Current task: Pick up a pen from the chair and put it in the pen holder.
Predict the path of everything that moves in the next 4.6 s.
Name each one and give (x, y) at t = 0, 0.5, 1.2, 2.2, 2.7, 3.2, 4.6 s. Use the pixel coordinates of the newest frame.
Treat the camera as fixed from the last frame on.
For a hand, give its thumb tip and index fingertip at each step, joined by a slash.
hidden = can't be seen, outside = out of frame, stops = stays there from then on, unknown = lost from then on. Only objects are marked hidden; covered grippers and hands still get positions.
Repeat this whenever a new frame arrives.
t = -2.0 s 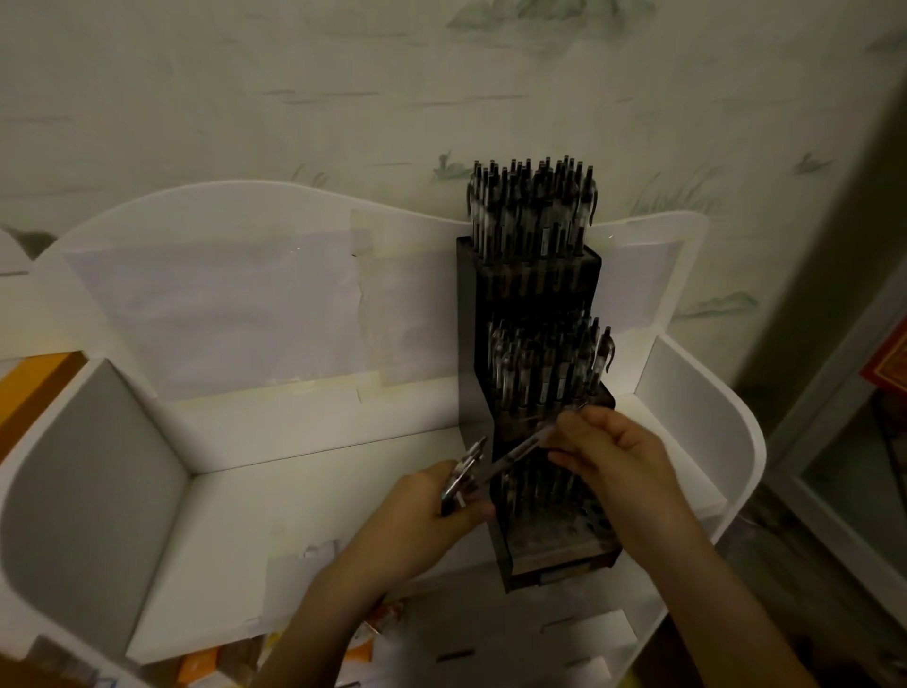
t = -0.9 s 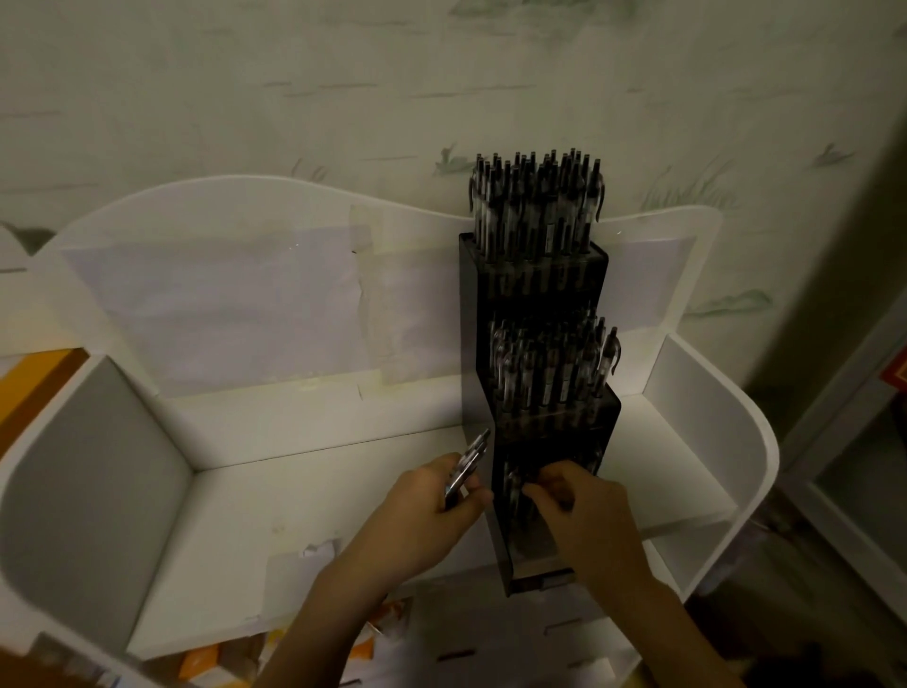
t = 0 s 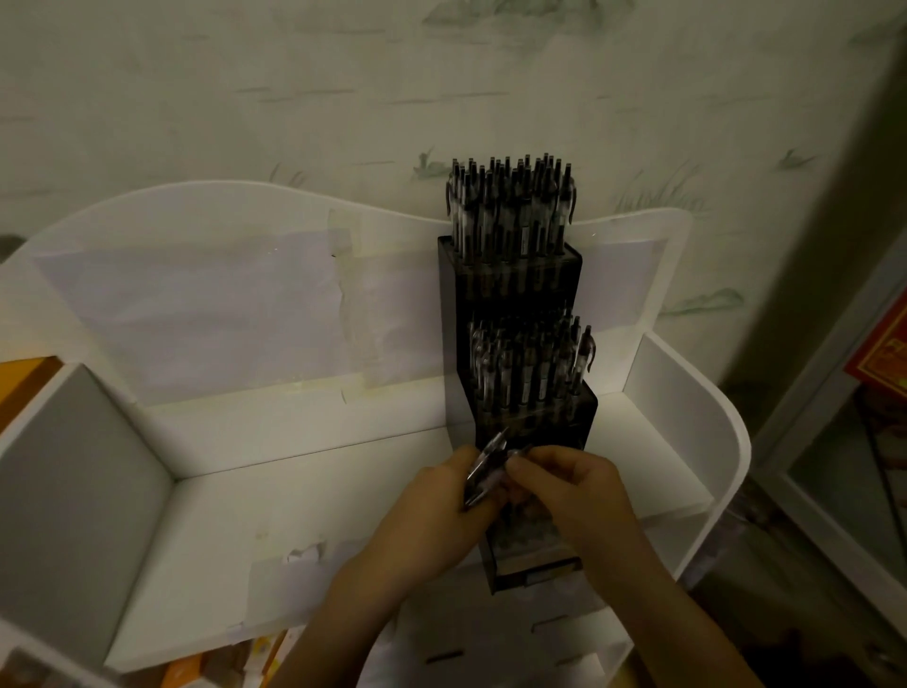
bunch of black pens: (483, 470) (471, 453) (476, 452) (483, 474) (462, 449) (478, 459) hidden
black gel pen: (493, 471) (558, 448) (536, 494) hidden hidden hidden hidden
black gel pen: hidden hidden hidden (587, 422) (558, 473) (545, 498) hidden
left hand: (505, 484)/(498, 467) (481, 475)/(475, 478) (481, 473)/(482, 472) (504, 474)/(508, 477) (470, 463)/(481, 449) (473, 466)/(500, 445) (505, 468)/(498, 451)
right hand: (514, 460)/(507, 460) (570, 428)/(570, 422) (535, 479)/(533, 463) (622, 403)/(616, 399) (564, 450)/(566, 435) (546, 477)/(549, 468) (608, 412)/(613, 414)

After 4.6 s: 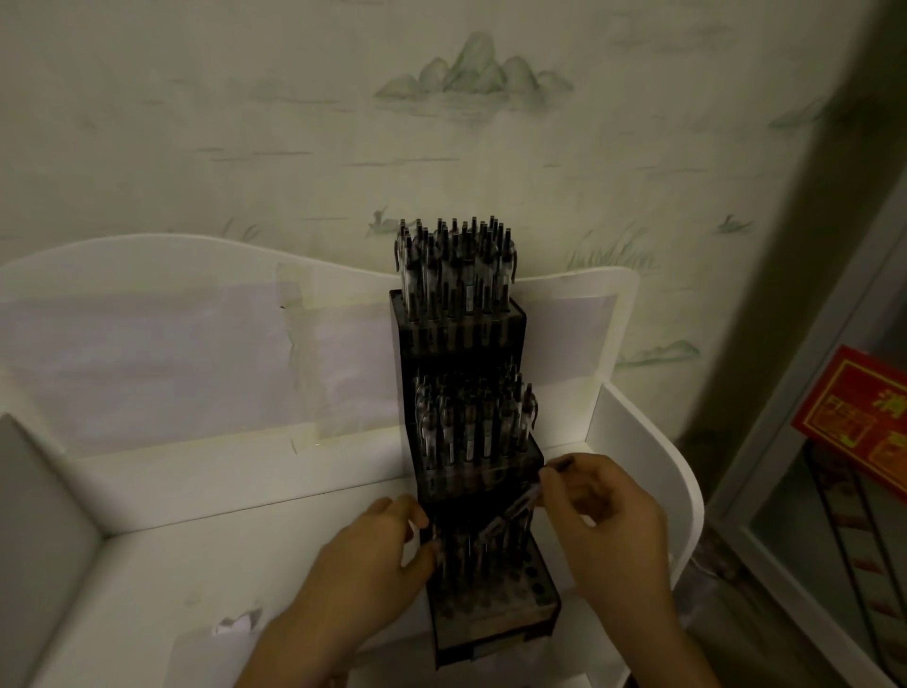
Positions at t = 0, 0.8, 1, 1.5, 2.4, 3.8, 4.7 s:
black gel pen: (522, 504) (520, 522) (519, 531) (521, 534) hidden hidden hidden
left hand: (442, 533)/(438, 513) (435, 523)/(420, 486) (438, 525)/(423, 487) (439, 527)/(424, 489) (433, 532)/(408, 486) unknown
right hand: (543, 476)/(546, 479) (517, 505)/(510, 491) (516, 515)/(512, 498) (517, 518)/(515, 500) (455, 546)/(452, 495) unknown

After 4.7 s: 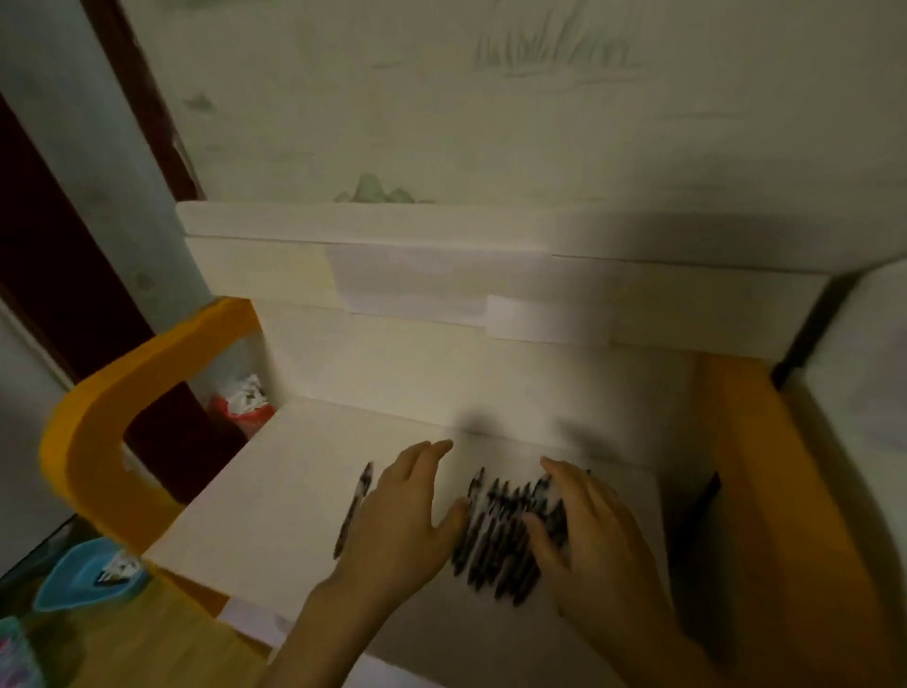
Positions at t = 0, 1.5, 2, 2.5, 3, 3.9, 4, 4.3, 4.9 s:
bunch of black pens: (485, 528) (504, 503) (493, 508) (467, 472) (507, 491) hidden hidden hidden hidden
left hand: (470, 491)/(451, 427) (493, 539)/(489, 510) (475, 518)/(477, 503) (461, 482)/(452, 477) (508, 508)/(499, 492) unknown
right hand: (527, 507)/(545, 450) (572, 523)/(595, 481) (554, 516)/(578, 478) (509, 517)/(537, 480) (568, 594)/(622, 539) unknown

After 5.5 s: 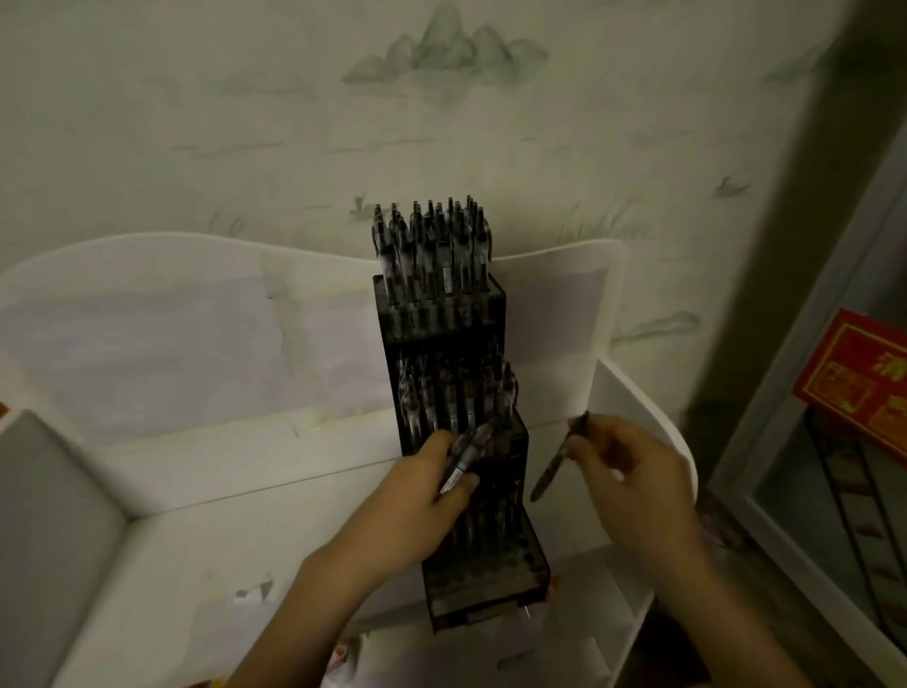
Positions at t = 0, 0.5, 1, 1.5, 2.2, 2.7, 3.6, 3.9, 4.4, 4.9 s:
bunch of black pens: (468, 454) (439, 473) (436, 487) (419, 515) (357, 519) (356, 521) (394, 514) (398, 512) (380, 503) (384, 502)
black gel pen: (558, 457) (522, 496) (516, 515) hidden hidden hidden hidden hidden hidden hidden
black gel pen: hidden hidden hidden (429, 511) (437, 524) (428, 536) hidden hidden hidden hidden
black gel pen: hidden hidden hidden hidden hidden hidden hidden (437, 490) (453, 514) (450, 542)
left hand: (480, 471)/(471, 466) (454, 488)/(445, 485) (450, 501)/(445, 488) (438, 529)/(431, 516) (375, 529)/(365, 521) (373, 528)/(365, 516) (414, 529)/(408, 522) (416, 524)/(418, 524) (394, 502)/(407, 506) (398, 504)/(410, 506)
right hand: (573, 440)/(566, 426) (527, 486)/(522, 471) (514, 493)/(523, 474) (440, 493)/(436, 482) (437, 506)/(436, 484) (425, 522)/(424, 501) (409, 512)/(404, 506) (459, 465)/(455, 460) (457, 493)/(459, 478) (442, 532)/(448, 525)

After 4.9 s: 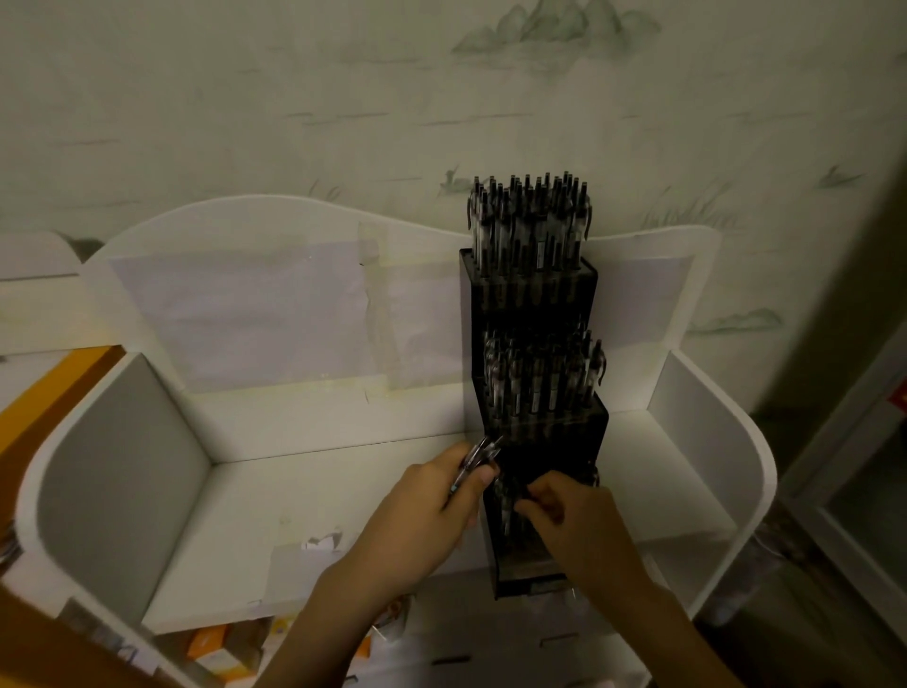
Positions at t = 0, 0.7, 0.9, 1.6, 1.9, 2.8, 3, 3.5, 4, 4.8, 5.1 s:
bunch of black pens: (475, 462) (502, 478) (502, 478) (480, 458) (485, 463) hidden hidden hidden hidden hidden hidden
black gel pen: hidden hidden (534, 463) (557, 492) (545, 516) hidden hidden hidden hidden hidden hidden
black gel pen: hidden hidden hidden hidden hidden (555, 462) (595, 472) (571, 500) hidden hidden hidden
left hand: (489, 465)/(498, 470) (521, 485)/(523, 491) (524, 485)/(525, 493) (492, 464)/(493, 478) (498, 470)/(500, 480) (511, 480)/(501, 450) (493, 470)/(477, 408) (506, 478)/(488, 408) (503, 492)/(482, 421) (263, 634)/(207, 543) outside
right hand: (518, 500)/(523, 495) (522, 475)/(517, 459) (559, 448)/(553, 442) (560, 472)/(559, 456) (538, 499)/(540, 491) (595, 443)/(591, 427) (611, 446)/(608, 427) (570, 480)/(565, 462) (553, 497)/(556, 458) (296, 609)/(290, 496) outside

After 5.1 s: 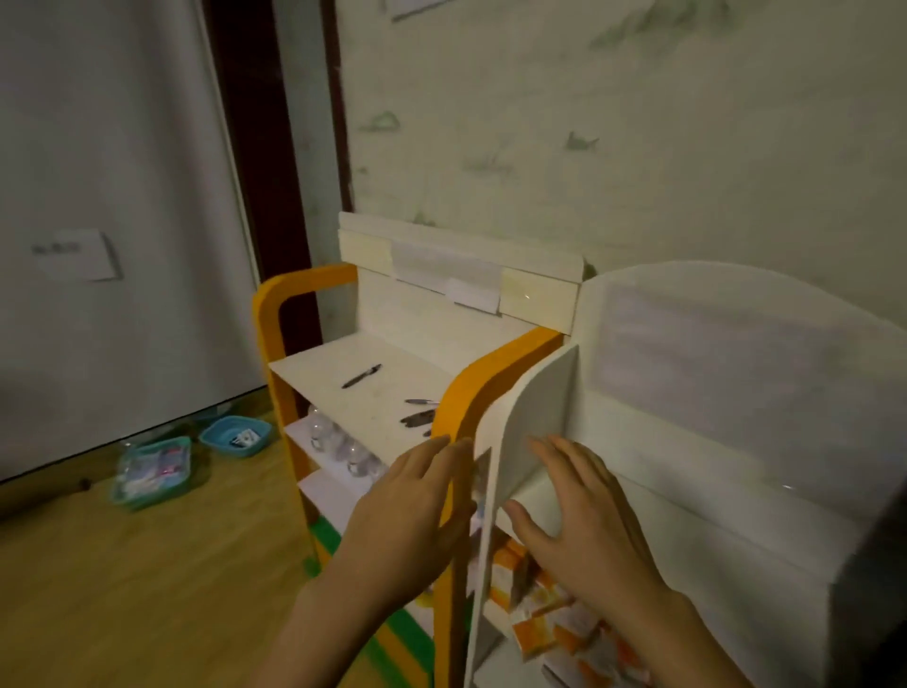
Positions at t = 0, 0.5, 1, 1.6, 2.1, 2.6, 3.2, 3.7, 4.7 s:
bunch of black pens: (419, 417) (419, 417) (419, 417) (419, 417) (419, 417) (458, 405) (459, 400) (478, 393) (384, 345)
left hand: (482, 494)/(477, 423) (268, 390)/(265, 337) (337, 341)/(342, 305) (403, 336)/(416, 313) (439, 399)/(440, 387) (448, 415)/(449, 398) (446, 400)/(451, 392) (471, 408)/(471, 395) (382, 362)/(372, 351)
right hand: (505, 498)/(528, 431) (321, 400)/(346, 353) (362, 347)/(388, 315) (410, 347)/(442, 336) (419, 360)/(453, 350) (425, 366)/(454, 348) (424, 358)/(453, 353) (428, 360)/(453, 350) (394, 354)/(413, 341)

